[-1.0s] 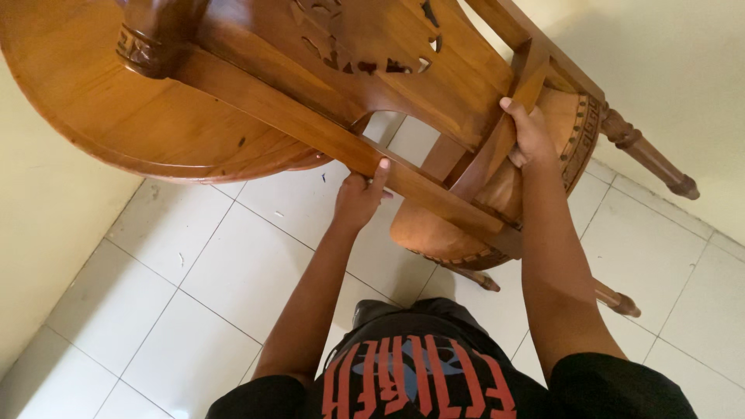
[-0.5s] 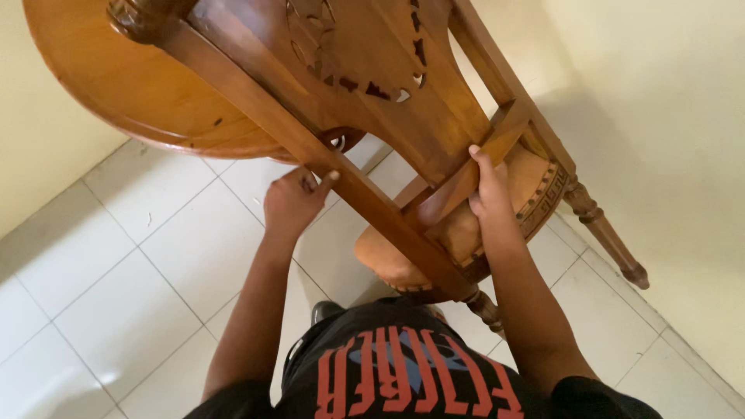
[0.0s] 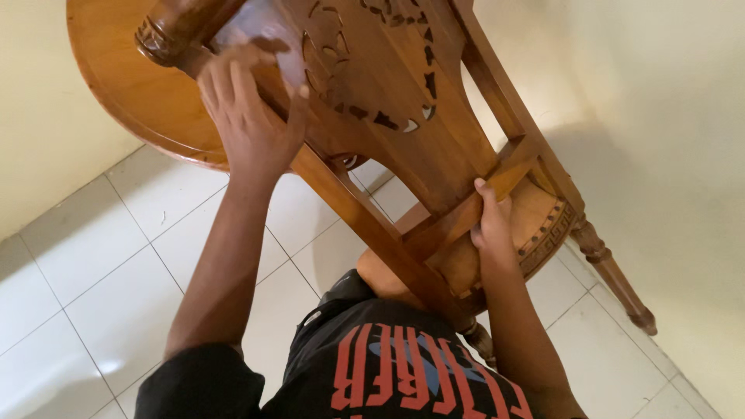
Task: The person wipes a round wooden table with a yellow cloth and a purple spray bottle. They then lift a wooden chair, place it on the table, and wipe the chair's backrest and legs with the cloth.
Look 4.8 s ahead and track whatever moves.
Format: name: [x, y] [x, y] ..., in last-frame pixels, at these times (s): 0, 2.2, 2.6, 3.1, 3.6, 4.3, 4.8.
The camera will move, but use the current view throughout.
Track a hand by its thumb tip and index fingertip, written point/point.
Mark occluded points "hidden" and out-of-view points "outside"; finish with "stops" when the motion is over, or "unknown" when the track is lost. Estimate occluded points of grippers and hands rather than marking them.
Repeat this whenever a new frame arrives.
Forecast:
carved wooden chair: [431, 157] [440, 158] [436, 155] [444, 158] [428, 153] [457, 153] [457, 153]
left hand: [298, 82]/[261, 57] outside outside [283, 62]/[252, 6] [362, 167]/[366, 132] [272, 165]/[270, 173] [240, 82]/[177, 47]
right hand: [480, 181]/[481, 168] [505, 165]/[500, 160] [507, 168]/[503, 163] [504, 167]/[499, 158] [482, 161]/[488, 152] [315, 247]/[315, 255] [232, 163]/[241, 106]

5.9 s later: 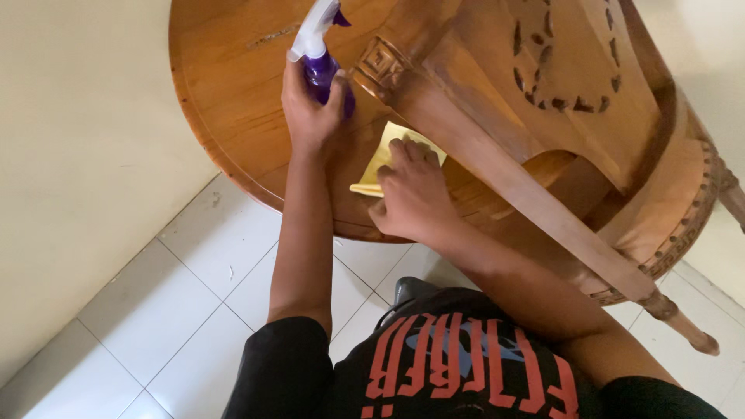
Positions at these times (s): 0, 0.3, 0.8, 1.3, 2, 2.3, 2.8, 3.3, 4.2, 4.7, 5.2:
purple spray bottle: [320, 68] [314, 114] [326, 169] stops
yellow cloth: [393, 157] [403, 153] [393, 195] [395, 208] [394, 204] [394, 201] [378, 240] [379, 246] [380, 251] [372, 250] [406, 259]
left hand: [338, 72]/[313, 47] [323, 108]/[309, 96] [331, 156]/[319, 143] stops
right hand: [381, 206]/[393, 185] [384, 198]/[390, 178] [386, 219]/[377, 203] [387, 222]/[387, 199] [388, 241]/[384, 218] [402, 234]/[383, 217] [381, 230]/[377, 224] [388, 244]/[377, 227] [398, 253]/[388, 250] [376, 243]/[362, 222] [414, 256]/[405, 240]

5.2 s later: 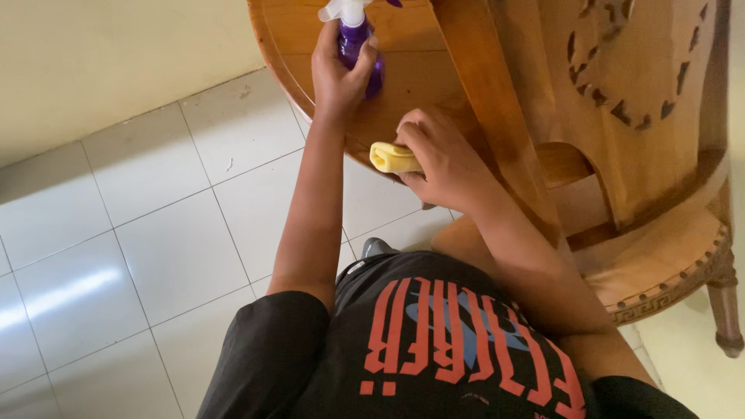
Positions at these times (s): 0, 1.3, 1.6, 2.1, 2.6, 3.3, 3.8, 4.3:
purple spray bottle: [355, 37] [461, 139] [469, 139] [455, 138] [451, 144] [405, 84] [365, 36] outside
yellow cloth: [396, 157] [602, 124] [611, 118] [627, 121] [645, 123] [599, 87] [598, 17] outside
left hand: [371, 41]/[361, 24] [514, 158]/[523, 105] [530, 152]/[532, 118] [514, 151]/[501, 126] [510, 164]/[483, 141] [446, 84]/[443, 55] [385, 19]/outside outside
right hand: [404, 171]/[402, 145] [595, 134]/[624, 106] [618, 125]/[634, 76] [632, 130]/[650, 84] [657, 134]/[671, 78] [627, 88]/[604, 57] [586, 21]/outside outside

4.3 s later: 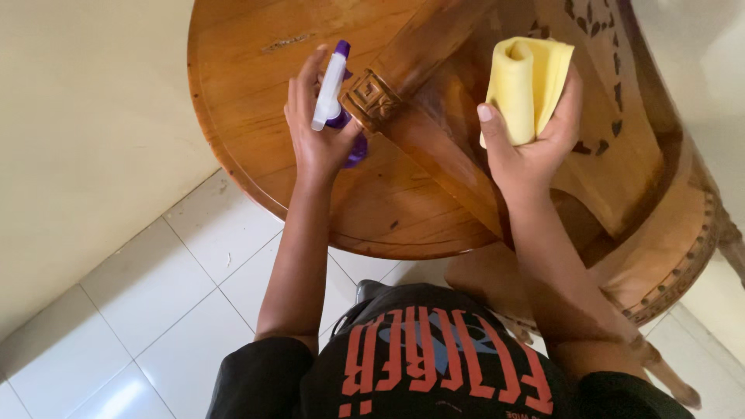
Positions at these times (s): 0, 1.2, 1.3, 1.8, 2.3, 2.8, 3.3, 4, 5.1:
carved wooden chair: [605, 180] [605, 180] [605, 180] [605, 180] [582, 156] [598, 154] [608, 150] [585, 162] [601, 156]
purple spray bottle: [338, 116] [317, 66] stops
yellow cloth: [524, 90] [530, 109] [525, 105] [497, 63] [430, 79] [478, 49] outside [407, 60] [458, 49]
left hand: [368, 113]/[319, 57] [368, 164]/[374, 163] [364, 156]/[363, 154] [341, 166]/[334, 76] [403, 111]/[392, 26] [411, 109]/[397, 32] [412, 113]/[400, 33] [410, 109]/[389, 33] [407, 98]/[383, 22]
right hand: [487, 106]/[543, 58] [515, 124]/[542, 88] [512, 115]/[539, 83] [478, 68]/[521, 42] [445, 85]/[442, 69] [478, 58]/[485, 47] outside [404, 71]/[407, 40] [450, 50]/[466, 30]

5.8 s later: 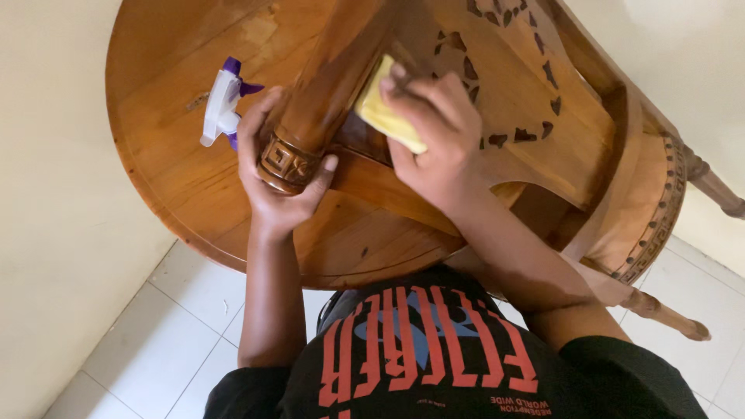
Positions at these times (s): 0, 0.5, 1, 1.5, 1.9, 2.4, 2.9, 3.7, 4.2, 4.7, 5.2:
yellow cloth: [385, 107] [409, 80] [417, 145] [389, 155] [433, 171] [385, 182] [381, 187] [371, 178] [396, 149] [396, 142] [429, 113]
left hand: [332, 158]/[275, 104] [338, 185]/[320, 148] [337, 184]/[318, 147] [351, 187]/[324, 137] [352, 187]/[323, 137] [359, 196]/[341, 144] [376, 201]/[368, 159] [373, 199]/[369, 160] [375, 205]/[359, 148] [369, 207]/[357, 162] [369, 214]/[334, 143]
right hand: [383, 106]/[383, 92] [408, 67]/[410, 59] [414, 131]/[410, 119] [396, 162]/[382, 141] [416, 192]/[435, 151] [382, 192]/[376, 153] [384, 188]/[378, 171] [364, 177]/[366, 158] [384, 149]/[393, 133] [373, 134]/[389, 126] [407, 107]/[422, 91]

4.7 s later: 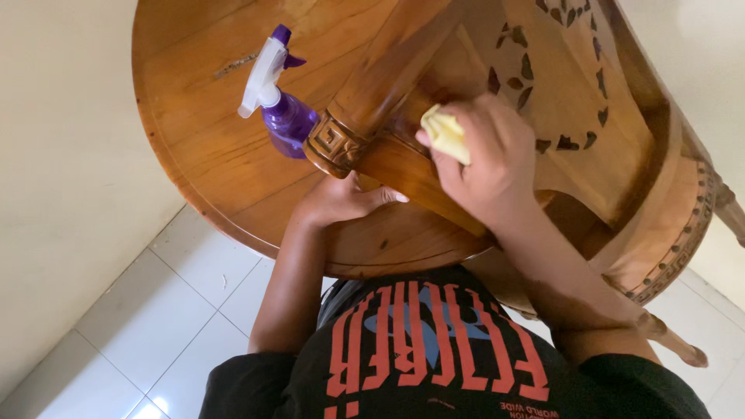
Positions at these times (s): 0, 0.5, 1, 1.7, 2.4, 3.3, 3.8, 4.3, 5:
carved wooden chair: [582, 169] [588, 171] [582, 170] [574, 176] [582, 174] [599, 160] [590, 167] [603, 165] [602, 172]
yellow cloth: [446, 134] [485, 108] [444, 149] [419, 150] [430, 132] [492, 81] [440, 163] [512, 167] [507, 172]
left hand: [400, 198]/[392, 152] [398, 205]/[374, 129] [389, 134]/[366, 67] [389, 86]/outside [388, 108]/outside [390, 106]/outside [385, 107]/[442, 1] [390, 109]/[442, 8] [397, 97]/[454, 4]
right hand: [424, 123]/[442, 117] [463, 99]/[483, 84] [424, 149]/[441, 127] [424, 148]/[424, 130] [436, 135]/[433, 115] [495, 69]/[485, 63] [442, 166]/[446, 146] [503, 168]/[506, 148] [493, 172]/[504, 153]

